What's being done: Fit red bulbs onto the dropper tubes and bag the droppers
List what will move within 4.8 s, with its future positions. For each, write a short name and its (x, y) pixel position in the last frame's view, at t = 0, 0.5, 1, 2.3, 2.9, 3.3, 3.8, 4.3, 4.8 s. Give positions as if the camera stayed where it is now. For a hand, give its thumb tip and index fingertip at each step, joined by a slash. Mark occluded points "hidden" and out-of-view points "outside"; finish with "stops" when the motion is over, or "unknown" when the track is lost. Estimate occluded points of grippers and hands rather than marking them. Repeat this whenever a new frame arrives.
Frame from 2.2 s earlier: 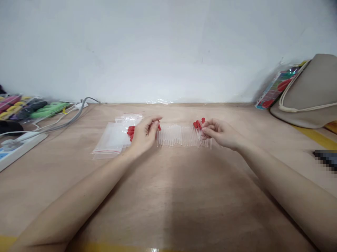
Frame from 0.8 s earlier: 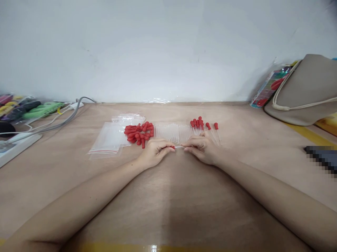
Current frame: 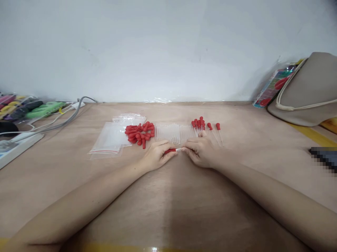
red rubber bulb: (171, 150) (172, 150) (217, 117) (215, 125) stops
clear dropper tube: (181, 149) (180, 149) (224, 126) hidden hidden (219, 136) stops
red rubber bulb: hidden hidden hidden (134, 131) (170, 135) (170, 138) (171, 140) (174, 148) (174, 150)
clear dropper tube: hidden hidden hidden (213, 134) (194, 129) (183, 138) (182, 143) (183, 146) (183, 149)
left hand: (176, 152)/(177, 151) (177, 151)/(180, 151) (152, 129)/(147, 133) (139, 136)/(140, 135) (172, 139)/(168, 137) (175, 141)/(173, 134) (175, 142)/(175, 139) (177, 149)/(180, 148) (179, 154)/(182, 149)
right hand: (183, 148)/(186, 153) (180, 147)/(183, 157) (216, 124)/(224, 130) (209, 135)/(214, 140) (198, 134)/(195, 129) (190, 144)/(185, 141) (188, 147)/(184, 146) (189, 146)/(184, 147) (185, 148)/(187, 155)

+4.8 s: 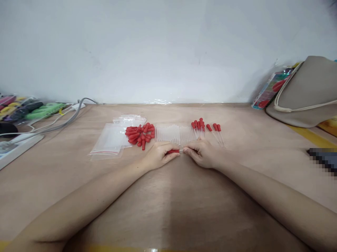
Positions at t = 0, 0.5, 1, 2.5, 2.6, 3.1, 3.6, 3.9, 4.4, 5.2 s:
red rubber bulb: (174, 151) (189, 130) (212, 126) hidden hidden (211, 126) stops
clear dropper tube: (183, 150) (199, 135) (217, 135) hidden hidden (216, 137) (216, 137) (216, 137) (216, 137) hidden
red rubber bulb: hidden hidden hidden (142, 126) (141, 126) (169, 138) (173, 143) (174, 148) (174, 151) (198, 126)
clear dropper tube: hidden hidden hidden (213, 126) (212, 124) (186, 135) (183, 144) (183, 148) (182, 151) (207, 131)
left hand: (179, 155)/(182, 150) (172, 145)/(171, 133) (148, 138)/(143, 138) (147, 129)/(147, 127) (146, 128)/(145, 126) (171, 141)/(172, 139) (175, 145)/(177, 144) (177, 151)/(178, 150) (179, 154)/(179, 151) (175, 149)/(175, 135)
right hand: (185, 149)/(186, 156) (199, 136)/(201, 140) (212, 131)/(222, 136) (212, 128)/(215, 131) (211, 127)/(214, 129) (194, 141)/(189, 137) (189, 146)/(184, 144) (189, 148)/(185, 149) (187, 151)/(186, 154) (206, 130)/(208, 138)

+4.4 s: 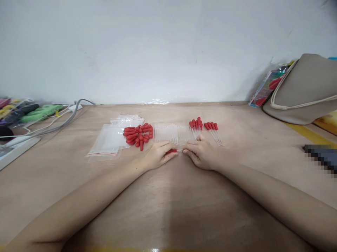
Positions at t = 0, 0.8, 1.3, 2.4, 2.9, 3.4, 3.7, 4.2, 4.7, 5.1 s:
red rubber bulb: (172, 151) (196, 125) (215, 125) hidden hidden hidden hidden hidden hidden hidden
clear dropper tube: (181, 150) (204, 130) hidden hidden hidden hidden hidden hidden hidden hidden
clear dropper tube: hidden hidden hidden hidden hidden hidden hidden hidden (195, 132) (191, 126)
left hand: (177, 153)/(178, 151) (174, 148)/(173, 135) (173, 149)/(175, 146) (173, 148)/(174, 147) (170, 145)/(171, 145) (150, 125)/(148, 127) (142, 120)/(138, 121) (140, 122)/(139, 123) (147, 128)/(154, 128) (145, 125)/(146, 122)
right hand: (185, 150)/(185, 154) (204, 129)/(206, 137) (215, 129)/(216, 133) (204, 129)/(205, 128) (196, 133)/(199, 132) (201, 136)/(202, 139) (201, 138)/(203, 143) (197, 139)/(200, 144) (196, 134)/(201, 141) (194, 132)/(193, 129)

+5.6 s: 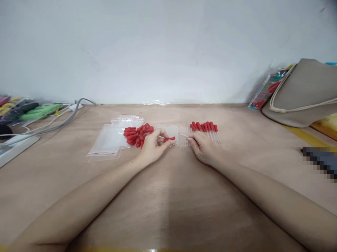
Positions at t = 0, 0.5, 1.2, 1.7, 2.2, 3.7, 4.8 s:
red rubber bulb: (170, 139) (171, 140) (172, 148) (172, 150) (172, 142) (194, 127) (193, 127)
clear dropper tube: (186, 137) (183, 140) (181, 147) (180, 149) (181, 144) hidden hidden
red rubber bulb: hidden hidden hidden hidden hidden (145, 126) (148, 117)
left hand: (174, 141)/(169, 139) (174, 143)/(175, 139) (176, 150)/(177, 149) (176, 152)/(178, 150) (175, 146)/(175, 140) (152, 126)/(150, 127) (150, 121)/(153, 116)
right hand: (190, 139)/(188, 142) (187, 143)/(184, 144) (186, 148)/(184, 149) (183, 149)/(185, 156) (183, 147)/(182, 152) (196, 134)/(196, 136) (197, 140)/(192, 139)

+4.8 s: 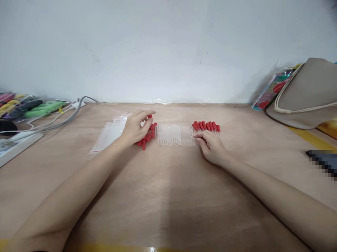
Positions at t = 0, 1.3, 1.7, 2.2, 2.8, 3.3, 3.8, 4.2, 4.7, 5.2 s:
red rubber bulb: (150, 116) (174, 149) (173, 151) (173, 146) (217, 126) stops
clear dropper tube: (191, 135) (183, 149) (182, 150) (183, 145) (222, 132) hidden hidden hidden (221, 139) (221, 139)
red rubber bulb: hidden hidden hidden hidden hidden hidden hidden (150, 126) (155, 125) (168, 146)
clear dropper tube: hidden hidden hidden hidden hidden hidden hidden (194, 130) (189, 138) (180, 145)
left hand: (152, 120)/(155, 115) (177, 152)/(180, 151) (177, 154)/(179, 151) (176, 150)/(178, 139) (174, 151)/(177, 149) (174, 151)/(177, 150) (169, 141)/(168, 140) (150, 126)/(152, 126) (159, 127)/(158, 126) (172, 149)/(171, 147)
right hand: (199, 139)/(194, 139) (189, 150)/(186, 151) (186, 150)/(185, 153) (184, 146)/(184, 149) (214, 129)/(219, 133) (201, 131)/(205, 134) (195, 132)/(194, 133) (193, 125)/(196, 131) (195, 142)/(190, 138) (189, 148)/(185, 147)

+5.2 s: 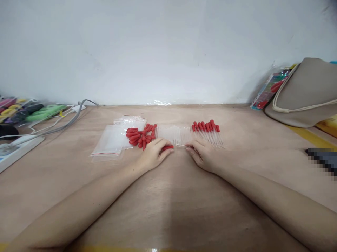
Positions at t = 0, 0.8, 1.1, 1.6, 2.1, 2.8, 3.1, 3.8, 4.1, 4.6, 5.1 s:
red rubber bulb: (168, 147) (171, 148) (173, 151) (171, 152) (172, 150) (214, 129) hidden hidden hidden hidden hidden
red rubber bulb: hidden hidden hidden hidden hidden hidden hidden hidden (153, 123) (165, 139) (168, 145)
clear dropper tube: hidden hidden hidden hidden hidden hidden hidden hidden (194, 133) (193, 135) (178, 146)
left hand: (173, 150)/(172, 148) (173, 149)/(175, 150) (174, 152)/(176, 154) (176, 155)/(176, 153) (176, 153)/(177, 150) (172, 148)/(166, 151) (172, 150)/(166, 152) (152, 123)/(154, 120) (157, 129)/(156, 127) (168, 141)/(166, 138) (171, 148)/(170, 143)
right hand: (189, 148)/(185, 147) (185, 150)/(182, 151) (186, 150)/(181, 151) (183, 150)/(186, 156) (182, 150)/(183, 157) (207, 130)/(214, 136) (197, 132)/(201, 137) (191, 132)/(194, 133) (195, 129)/(199, 137) (195, 139)/(194, 138) (185, 149)/(183, 149)

